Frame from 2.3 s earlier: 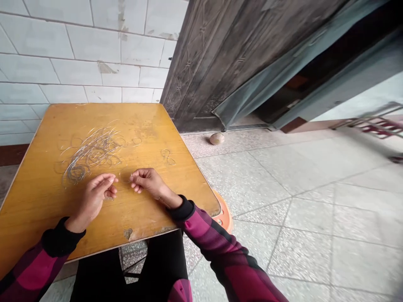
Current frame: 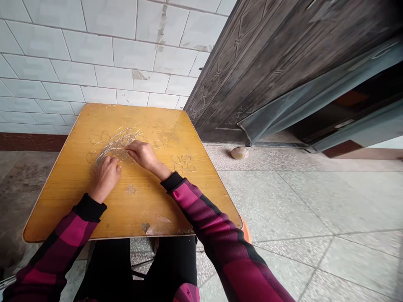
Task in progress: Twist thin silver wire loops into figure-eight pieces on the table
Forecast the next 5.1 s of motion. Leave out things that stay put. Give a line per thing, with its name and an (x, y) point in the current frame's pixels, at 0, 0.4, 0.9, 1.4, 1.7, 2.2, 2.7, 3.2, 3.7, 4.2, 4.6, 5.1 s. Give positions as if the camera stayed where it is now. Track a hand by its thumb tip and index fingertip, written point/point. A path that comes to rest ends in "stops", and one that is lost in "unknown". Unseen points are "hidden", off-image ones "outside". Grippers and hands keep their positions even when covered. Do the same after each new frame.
thin silver wire piece: (125, 149) (140, 155) (143, 177) (141, 179) (139, 180) (144, 191) (139, 189) (142, 187) (146, 186) (140, 177) (140, 181) (136, 192)
left hand: (118, 167)/(119, 163) (123, 165)/(124, 162) (137, 174)/(134, 162) (135, 172)/(134, 162) (134, 172)/(132, 165) (137, 175)/(137, 168) (136, 175)/(137, 170) (138, 177)/(139, 167) (141, 179)/(142, 174) (136, 175)/(139, 176) (141, 178)/(142, 183) (144, 183)/(143, 194)
right hand: (126, 150)/(123, 151) (142, 154)/(143, 158) (143, 182)/(142, 184) (140, 188)/(139, 191) (139, 190)/(139, 193) (142, 175)/(141, 176) (139, 179)/(139, 176) (141, 174)/(141, 178) (146, 171)/(145, 173) (140, 175)/(141, 175) (139, 182)/(142, 176) (138, 189)/(143, 179)

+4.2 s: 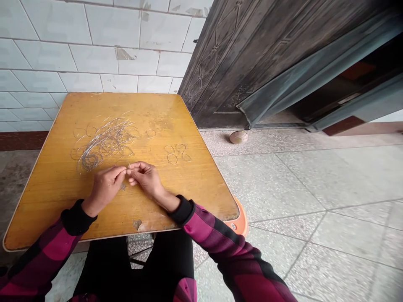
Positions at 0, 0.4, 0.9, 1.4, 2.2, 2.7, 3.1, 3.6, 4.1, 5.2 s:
thin silver wire piece: (127, 172) (128, 176) (122, 189) (119, 174) (122, 188) (124, 176) (125, 175) (127, 175) (129, 170) (128, 169)
left hand: (123, 171)/(127, 171) (128, 173)/(131, 178) (131, 179)/(131, 190) (120, 163)/(119, 165) (123, 166)/(126, 170) (123, 167)/(129, 169) (125, 173)/(129, 171) (127, 176)/(131, 174) (129, 175)/(130, 169) (128, 170)/(128, 177)
right hand: (126, 171)/(129, 169) (125, 178)/(131, 170) (124, 186)/(131, 174) (125, 179)/(116, 174) (125, 193)/(117, 192) (132, 189)/(126, 188) (131, 178)/(133, 191) (135, 177)/(139, 186) (134, 171)/(141, 181) (131, 171)/(137, 180)

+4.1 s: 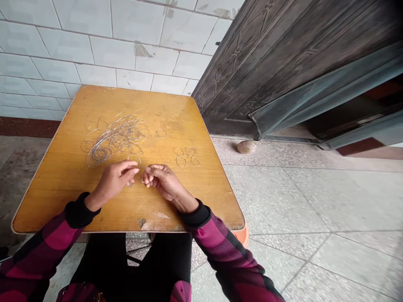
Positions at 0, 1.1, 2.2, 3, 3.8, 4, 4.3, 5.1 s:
thin silver wire piece: (139, 168) (139, 166) (139, 169) (141, 187) (143, 189) (143, 190) (145, 190) (142, 178)
left hand: (138, 172)/(139, 166) (139, 167)/(137, 174) (140, 170)/(139, 175) (140, 182)/(139, 189) (142, 187)/(142, 191) (143, 188)/(141, 192) (145, 188)/(141, 193) (139, 175)/(136, 179)
right hand: (145, 169)/(151, 180) (142, 168)/(146, 178) (141, 168)/(146, 177) (141, 175)/(139, 177) (142, 174)/(143, 180) (143, 174)/(143, 179) (143, 176)/(142, 181) (146, 171)/(152, 168)

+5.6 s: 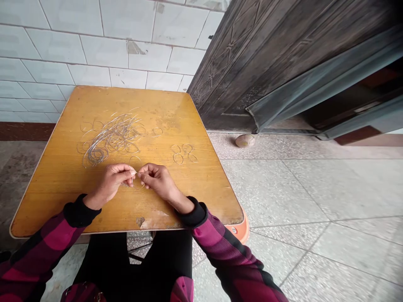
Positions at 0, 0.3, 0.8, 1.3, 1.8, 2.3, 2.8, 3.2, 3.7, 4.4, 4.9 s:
thin silver wire piece: (135, 169) (135, 170) (129, 164) (131, 165) (131, 166) (138, 184) (139, 180) (138, 177) (143, 172) (140, 169) (135, 172)
left hand: (136, 173)/(134, 178) (134, 170)/(132, 174) (129, 167)/(128, 171) (130, 170)/(129, 172) (130, 169)/(127, 173) (138, 180)/(135, 187) (137, 177)/(135, 184) (136, 175)/(134, 181) (140, 174)/(139, 177) (134, 170)/(135, 173) (128, 168)/(136, 165)
right hand: (138, 174)/(140, 176) (134, 177)/(136, 175) (131, 184)/(130, 174) (134, 180)/(133, 177) (136, 176)/(136, 177) (141, 168)/(139, 167) (138, 166)/(138, 164) (142, 168)/(141, 165) (145, 163)/(147, 164) (146, 160)/(147, 165) (138, 171)/(138, 174)

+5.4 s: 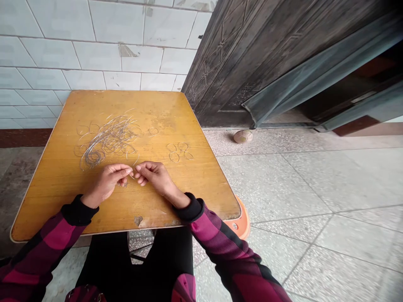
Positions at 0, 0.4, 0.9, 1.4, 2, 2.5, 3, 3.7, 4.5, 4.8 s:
left hand: (131, 170)/(132, 174) (134, 173)/(133, 176) (134, 174)/(132, 177) (132, 172)/(130, 179) (130, 171)/(128, 177) (130, 171)/(129, 176) (131, 172)/(130, 176) (131, 175)/(130, 180) (129, 168)/(129, 172) (128, 169)/(130, 166)
right hand: (135, 166)/(135, 173) (136, 168)/(136, 165) (133, 171)/(133, 172) (131, 173)/(132, 175) (131, 174)/(131, 175) (131, 173)/(131, 172) (134, 167)/(136, 165) (129, 186)/(125, 157) (132, 170)/(133, 172) (137, 168)/(138, 171)

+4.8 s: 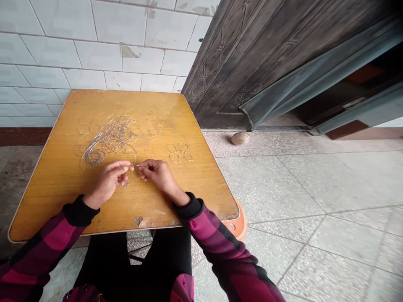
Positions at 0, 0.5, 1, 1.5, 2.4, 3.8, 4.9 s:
thin silver wire piece: (134, 166) (158, 176) (209, 164) (196, 141) hidden (190, 136) (190, 136)
left hand: (129, 169)/(131, 166) (129, 170)/(126, 152) (135, 177)/(137, 161) (134, 176)/(136, 163) (134, 176)/(136, 163) (108, 157)/(110, 153) (121, 165)/(125, 168)
right hand: (138, 168)/(138, 171) (163, 174)/(159, 177) (213, 165)/(207, 168) (200, 140)/(197, 141) (186, 149)/(187, 136) (126, 155)/(129, 156) (104, 136)/(106, 140)

